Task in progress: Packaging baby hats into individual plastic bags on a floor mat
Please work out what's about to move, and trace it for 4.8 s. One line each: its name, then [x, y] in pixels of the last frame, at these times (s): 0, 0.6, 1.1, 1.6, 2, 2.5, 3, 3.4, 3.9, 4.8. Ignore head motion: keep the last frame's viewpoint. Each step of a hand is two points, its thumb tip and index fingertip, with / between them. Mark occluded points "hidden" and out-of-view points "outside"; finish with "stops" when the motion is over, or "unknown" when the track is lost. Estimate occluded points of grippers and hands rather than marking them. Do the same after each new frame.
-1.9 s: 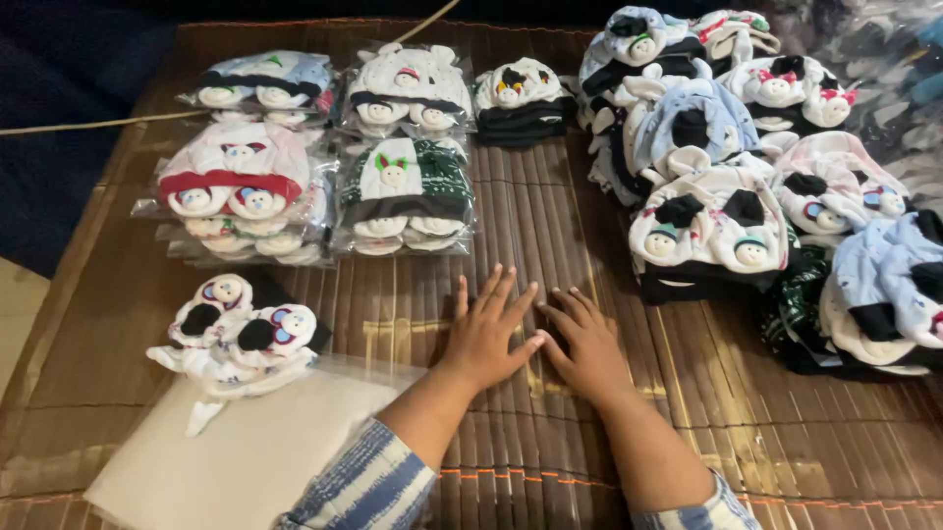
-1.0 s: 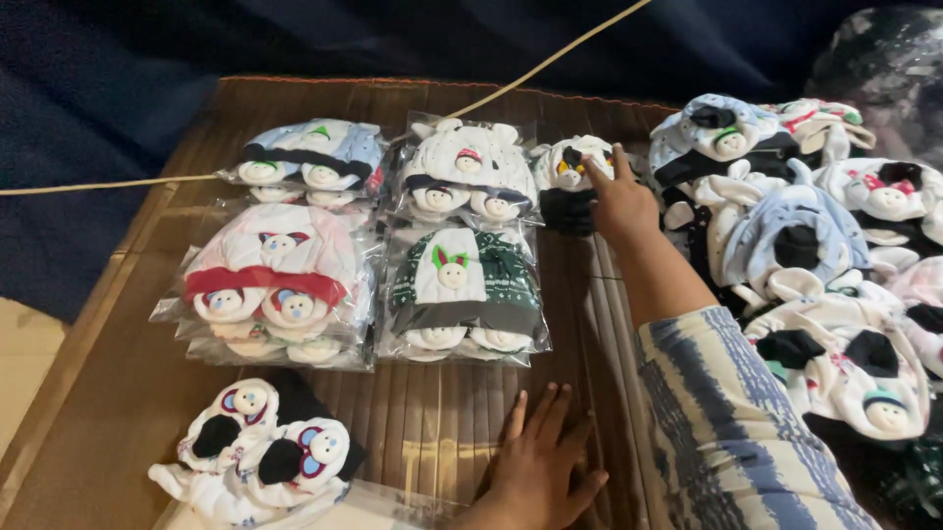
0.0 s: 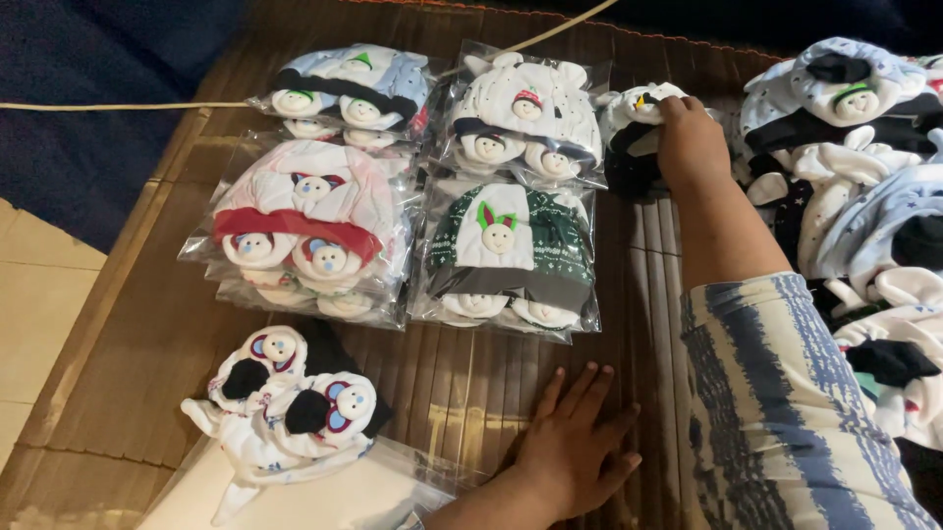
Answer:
white baby hat with ears and black brim: [648, 121] [727, 110] [658, 441] [660, 460] [659, 452] [662, 493] [662, 493] [662, 493] [659, 498] [676, 428]
white baby bootie with black cuff: [635, 106] [703, 84] [629, 426] [650, 511] [650, 515] outside [556, 461] [565, 527] stops
left hand: [634, 459]/[635, 409] [632, 460]/[634, 413] [576, 433]/[575, 387] [636, 460]/[627, 429] [606, 427]/[599, 407] [594, 498]/[621, 462] [520, 464]/[541, 412] [576, 524]/[604, 451] [578, 476]/[600, 470] [566, 437]/[587, 412]
right hand: [667, 126]/[664, 107] [722, 120]/[724, 80] [657, 449]/[656, 417] outside/[678, 479] [652, 502]/[653, 459] [669, 516]/[669, 492] [779, 526]/[780, 505] outside/[670, 494] outside/[656, 501] [752, 474]/[725, 427]

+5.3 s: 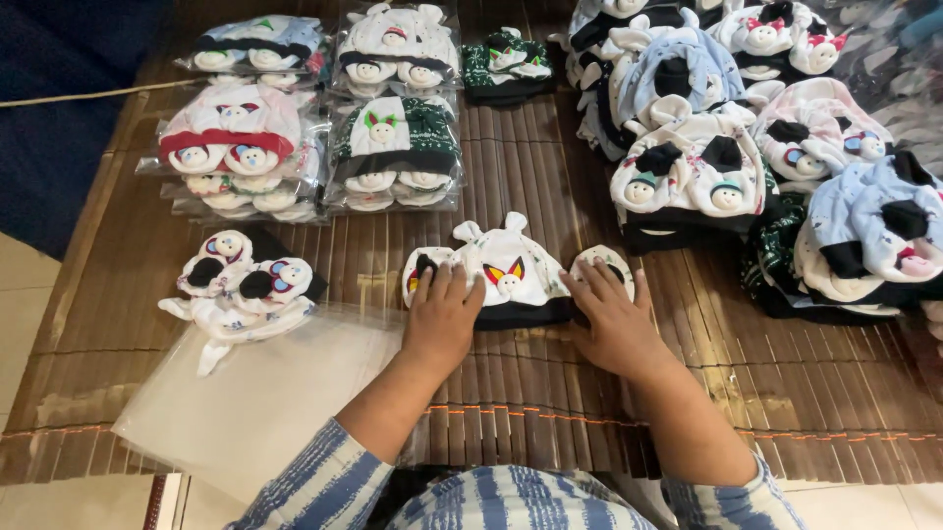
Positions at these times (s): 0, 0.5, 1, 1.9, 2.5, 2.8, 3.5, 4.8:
white baby hat with ears and black brim: [505, 275] [512, 276] [512, 263] [511, 266] [513, 266] [509, 259] [541, 266] [514, 268]
white baby bootie with black cuff: [423, 274] [423, 274] [423, 274] [423, 274] [423, 274] [423, 274] [448, 259] [572, 268]
white baby bootie with black cuff: [604, 272] [605, 275] [519, 305] [533, 312] [540, 315] hidden hidden [572, 319]
left hand: [468, 299]/[481, 276] [499, 291]/[514, 270] [497, 274]/[512, 255] [507, 294]/[528, 278] [509, 306]/[530, 284] [508, 306]/[524, 294] [526, 315]/[528, 291] [482, 300]/[483, 289]
right hand: [572, 338]/[562, 274] [595, 314]/[584, 273] [514, 349]/[491, 320] [534, 331]/[527, 315] [558, 323]/[542, 288] [515, 288]/[507, 259] [469, 263]/[462, 237] [568, 303]/[574, 266]

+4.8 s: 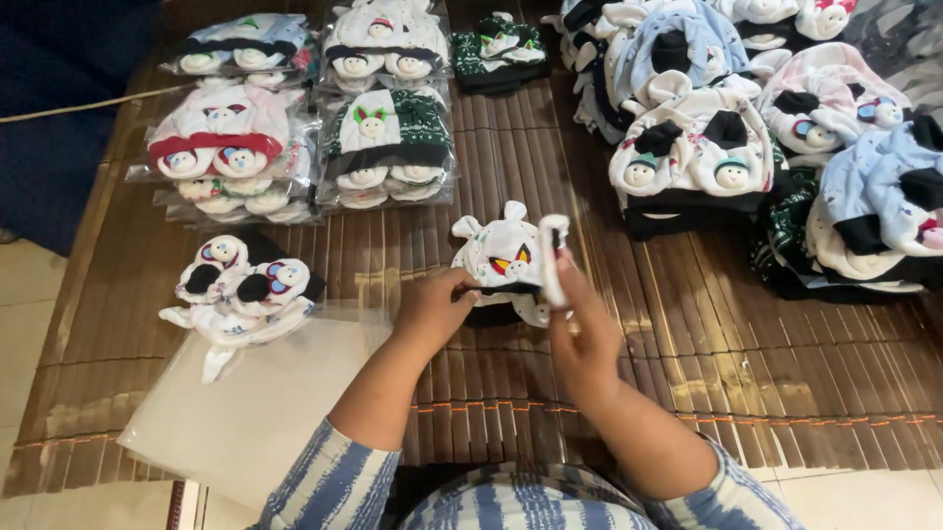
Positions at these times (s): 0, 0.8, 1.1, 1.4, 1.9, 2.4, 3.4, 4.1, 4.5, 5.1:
white baby bootie with black cuff: [554, 261] hidden hidden hidden [491, 319] [487, 319] [487, 324] stops
left hand: [474, 296]/[476, 284] [465, 285]/[472, 278] [468, 296]/[475, 286] [465, 306]/[472, 292] [456, 310]/[459, 293] [452, 308]/[450, 296] [462, 306]/[474, 307] [493, 270]/[492, 248] [495, 270]/[489, 225] [493, 272]/[488, 224]
right hand: [557, 296]/[559, 259] [482, 327]/[481, 301] [466, 337]/[475, 310] [480, 346]/[487, 325] [559, 306]/[550, 280] [561, 320]/[558, 289] [564, 315]/[566, 309] [548, 276]/[535, 256] [505, 265]/[497, 226] [507, 272]/[498, 227]

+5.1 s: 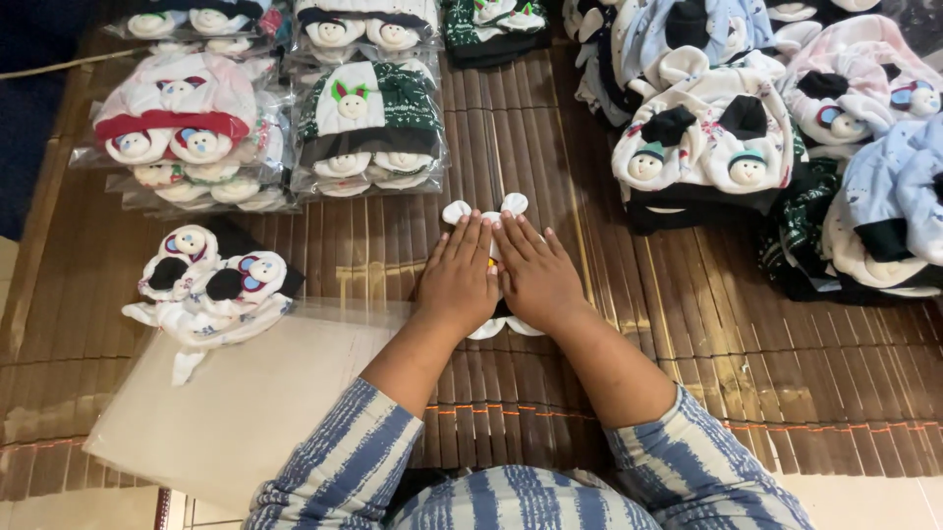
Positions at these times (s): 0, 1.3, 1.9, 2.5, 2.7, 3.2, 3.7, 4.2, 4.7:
clear plastic bag: [248, 403] [248, 403] [248, 403] [248, 403] [270, 426] [262, 428] [271, 416] [346, 377] [365, 348]
left hand: [491, 271]/[486, 221] [491, 279]/[486, 228] [474, 291]/[457, 254] [265, 360]/[268, 318] [270, 361]/[264, 321] [265, 354]/[257, 317] [254, 351]/[251, 317] [252, 354]/[240, 319] [360, 366]/[370, 313]
right hand: [505, 272]/[496, 225] [516, 285]/[509, 253] [535, 296]/[519, 266] [375, 441]/[336, 431] [369, 435]/[356, 432] [355, 437]/[332, 430] [334, 392]/[328, 391] [466, 339]/[454, 331] [548, 292]/[575, 259]

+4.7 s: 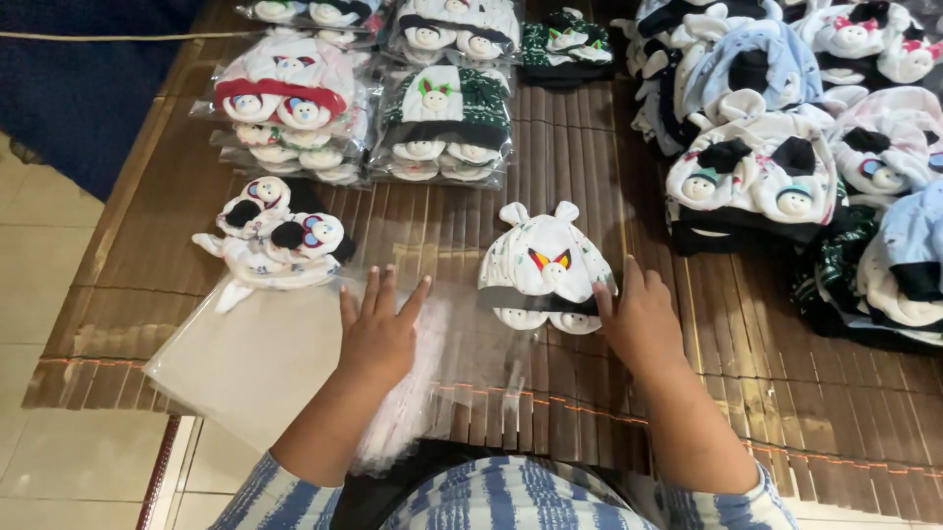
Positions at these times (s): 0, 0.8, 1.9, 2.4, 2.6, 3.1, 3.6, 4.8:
white baby hat with ears and black brim: [548, 268] [603, 279] [591, 266] [584, 263] [583, 261] [595, 285] [624, 269] [624, 268]
white baby bootie with black cuff: [519, 317] [589, 333] hidden hidden hidden hidden hidden hidden
white baby bootie with black cuff: [576, 321] [647, 327] hidden hidden hidden hidden hidden hidden
clear plastic bag: [413, 317] [434, 289] [451, 279] [452, 275] [450, 269] [452, 285] [443, 278] [421, 265]
left hand: [409, 330]/[427, 281] [431, 318]/[435, 277] [560, 307]/[582, 283] [555, 308]/[570, 296] [548, 314]/[563, 302] [525, 322]/[537, 290] [496, 375]/[495, 347] [491, 348]/[491, 323]
right hand: [598, 288]/[629, 261] [641, 289]/[659, 269] [610, 278]/[620, 241] [579, 340]/[578, 279] [579, 327]/[574, 282] [614, 327]/[606, 286] [637, 306]/[646, 270] [635, 304]/[640, 267]

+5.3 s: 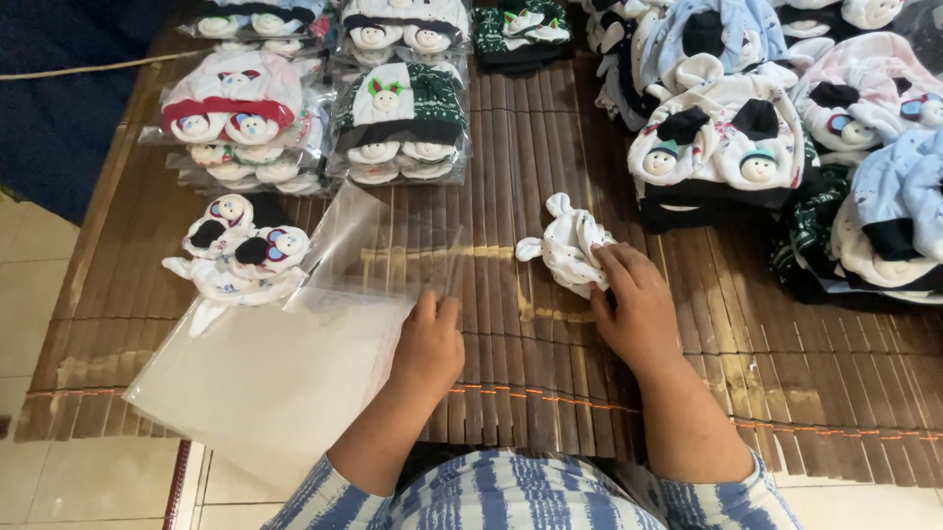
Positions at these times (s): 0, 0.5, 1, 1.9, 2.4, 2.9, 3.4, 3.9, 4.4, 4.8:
white baby hat with ears and black brim: [576, 249] [577, 247] [579, 247] [543, 330] [545, 294] [535, 291] [563, 294] [573, 293] [570, 274] [562, 271]
clear plastic bag: [380, 269] [380, 265] [389, 261] [409, 264] [409, 264] [425, 269] [462, 255] [509, 253] [524, 257] [536, 265]
left hand: [451, 332]/[455, 315] [456, 325]/[456, 304] [454, 310]/[451, 316] [487, 312]/[498, 298] [478, 322]/[483, 304] [509, 303]/[509, 282] [542, 298]/[550, 275] [561, 302]/[573, 271] [589, 326]/[607, 293] [597, 351]/[623, 326]
right hand: [594, 286]/[596, 247] [596, 284]/[595, 244] [597, 283]/[593, 244] [575, 342]/[559, 306] [565, 313]/[573, 274] [549, 324]/[567, 287] [573, 343]/[590, 308] [577, 332]/[618, 305] [591, 323]/[628, 304] [586, 323]/[600, 284]

